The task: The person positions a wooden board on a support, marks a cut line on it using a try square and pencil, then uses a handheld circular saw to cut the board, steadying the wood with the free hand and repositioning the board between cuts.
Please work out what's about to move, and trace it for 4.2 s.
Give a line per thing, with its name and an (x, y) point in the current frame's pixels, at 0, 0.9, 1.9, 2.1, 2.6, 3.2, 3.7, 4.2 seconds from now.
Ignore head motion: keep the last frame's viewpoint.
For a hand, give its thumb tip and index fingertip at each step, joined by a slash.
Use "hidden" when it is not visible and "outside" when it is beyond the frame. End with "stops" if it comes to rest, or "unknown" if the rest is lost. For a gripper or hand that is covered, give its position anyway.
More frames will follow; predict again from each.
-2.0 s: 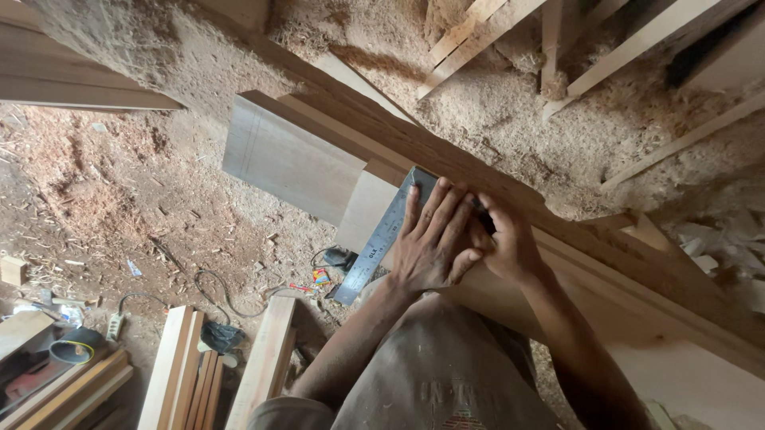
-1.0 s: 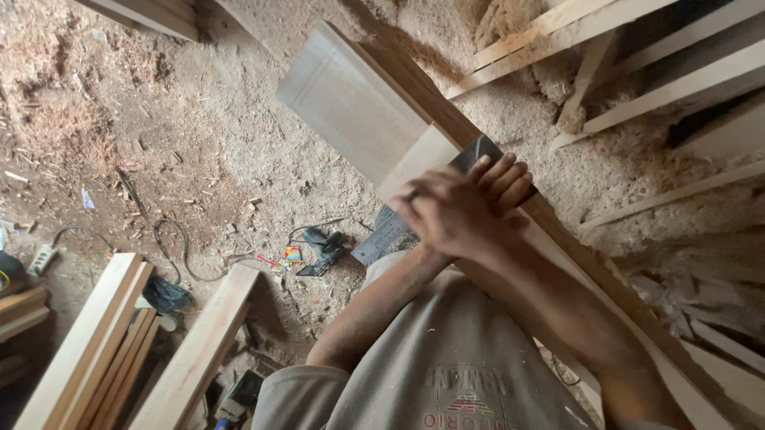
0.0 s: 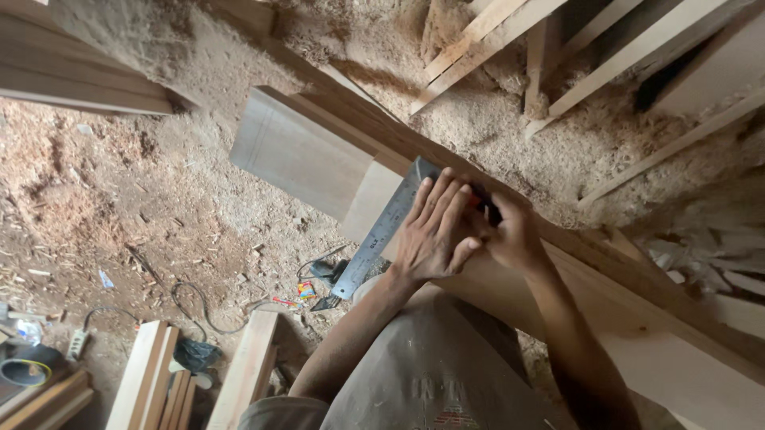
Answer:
try square with orange and black handle: (392, 215) (388, 217) (382, 217) (395, 205) outside outside outside (745, 404)
long wooden board with a dark knot: (592, 313) (592, 313) (592, 313) (592, 313) (636, 336) (695, 348) (679, 349) (727, 402)
left hand: (480, 237)/(464, 184) (483, 237)/(471, 186) (477, 220)/(466, 173) (508, 184)/(491, 171) outside/(752, 421) (695, 412)/outside (619, 373)/(706, 375) (720, 412)/outside
right hand: (470, 209)/(470, 183) (481, 201)/(474, 180) (360, 265)/(362, 263) (556, 270)/(543, 269) outside outside outside outside

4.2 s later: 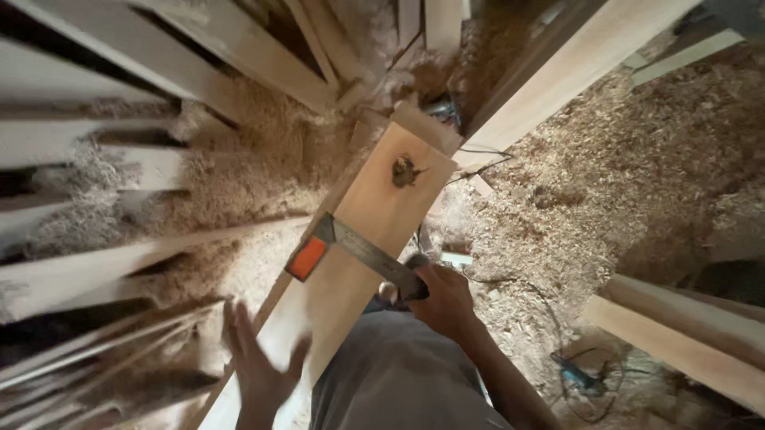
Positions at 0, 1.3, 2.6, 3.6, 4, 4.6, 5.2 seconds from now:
try square with orange and black handle: (353, 245) (389, 147) (393, 146) (400, 144) (394, 142) (401, 148) (429, 58)
black pencil: hidden (517, 114) hidden (461, 102) (425, 119) (411, 105) (482, 124)
long wooden board with a dark knot: (299, 328) (279, 329) stops
left hand: (305, 342)/(240, 310) (377, 150)/(345, 142) (374, 145)/(344, 137) (376, 143)/(347, 136) (372, 140)/(345, 134) (374, 143)/(345, 133) (461, 139)/(452, 100)
right hand: (409, 296)/(415, 278) (508, 103)/(498, 120) (450, 162)/(449, 159) (443, 101)/(438, 99) (412, 121)/(406, 117) (397, 104)/(390, 101) (463, 120)/(453, 113)

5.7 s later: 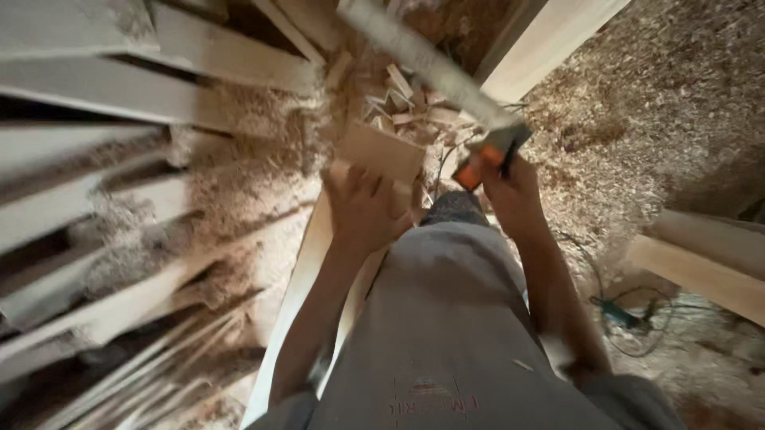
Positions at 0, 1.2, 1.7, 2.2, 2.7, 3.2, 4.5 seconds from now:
try square with orange and black handle: (460, 96) (377, 165) (369, 166) (369, 164) (356, 153) (371, 148) (373, 143)
black pencil: (510, 155) (435, 188) (430, 188) (430, 185) (410, 128) (470, 155) (440, 172)
left hand: (409, 217)/(387, 184) (423, 222)/(406, 177) (420, 226)/(401, 182) (421, 222)/(402, 179) (420, 218)/(399, 173) (429, 209)/(407, 165) (426, 207)/(410, 163)
right hand: (477, 162)/(471, 152) (413, 193)/(412, 190) (410, 194)/(409, 199) (409, 193)/(409, 198) (393, 130)/(399, 137) (459, 160)/(462, 162) (416, 177)/(413, 174)

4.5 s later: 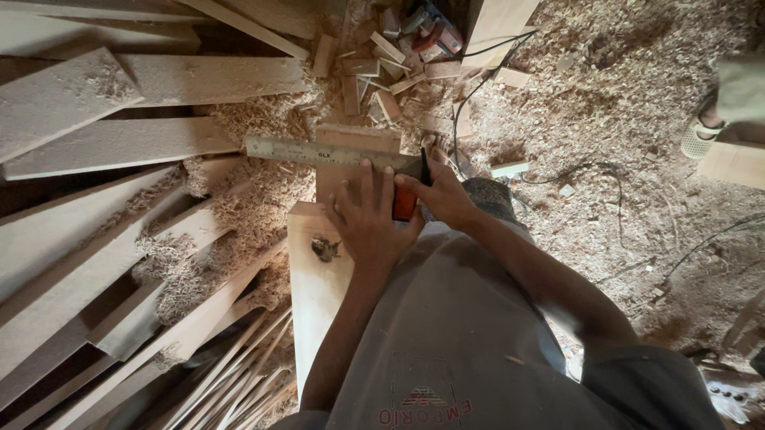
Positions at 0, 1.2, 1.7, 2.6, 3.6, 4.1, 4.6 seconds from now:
try square with orange and black handle: (347, 158) (310, 134) (342, 138) (478, 213) hidden hidden hidden
black pencil: (424, 167) (337, 116) (428, 138) hidden hidden outside hidden
left hand: (416, 208)/(386, 169) (423, 192)/(384, 150) (406, 187)/(379, 153) (451, 240)/(465, 222) unknown
right hand: (399, 181)/(398, 175) (328, 125)/(325, 118) (406, 149)/(412, 157) (550, 218)/(556, 200) unknown

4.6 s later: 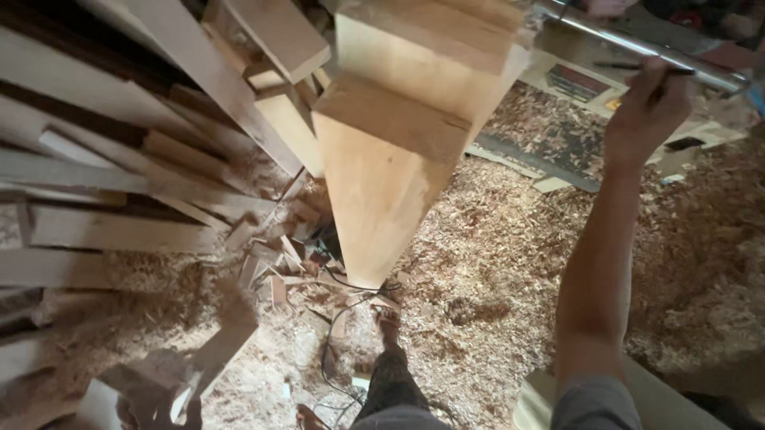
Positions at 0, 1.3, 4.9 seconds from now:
left hand: (201, 386)/(174, 370) outside/(167, 427) outside
right hand: (653, 71)/(642, 69) (490, 166)/(503, 153) outside

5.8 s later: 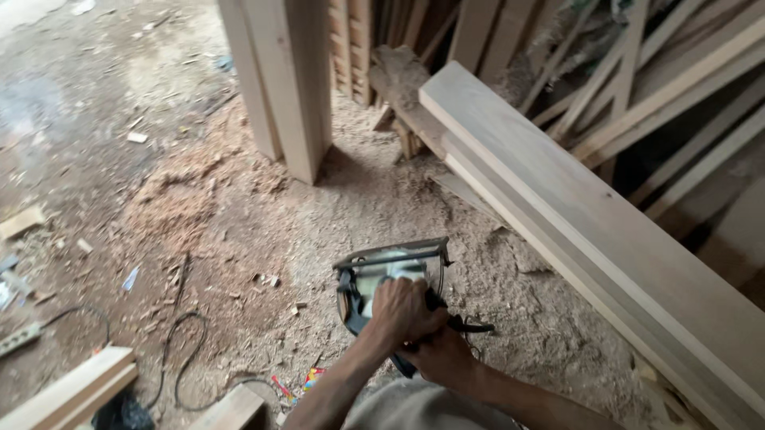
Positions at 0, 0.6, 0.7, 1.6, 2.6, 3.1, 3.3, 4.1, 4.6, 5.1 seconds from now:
long wooden board with a dark knot: (622, 245) (624, 211) (618, 226) (624, 268) (603, 280) stops
black handheld circular saw: (392, 293) (514, 212) (536, 218) (555, 361) (451, 181) (430, 194) (436, 184) (439, 174) stops
left hand: (441, 311)/(417, 304) (457, 87)/(457, 94) (448, 84)/(442, 81) (512, 151)/(507, 118) (421, 106)/(429, 96) (432, 147)/(461, 136) (434, 149)/(461, 137) (434, 147)/(458, 136) stops
right hand: (411, 354)/(400, 347) (512, 245)/(520, 219) (525, 255)/(542, 235) (522, 368)/(554, 378) (428, 198)/(441, 202) (407, 215)/(416, 221) (416, 200)/(422, 204) (422, 191)/(434, 192) (425, 187)/(437, 189) (427, 187)/(438, 188)

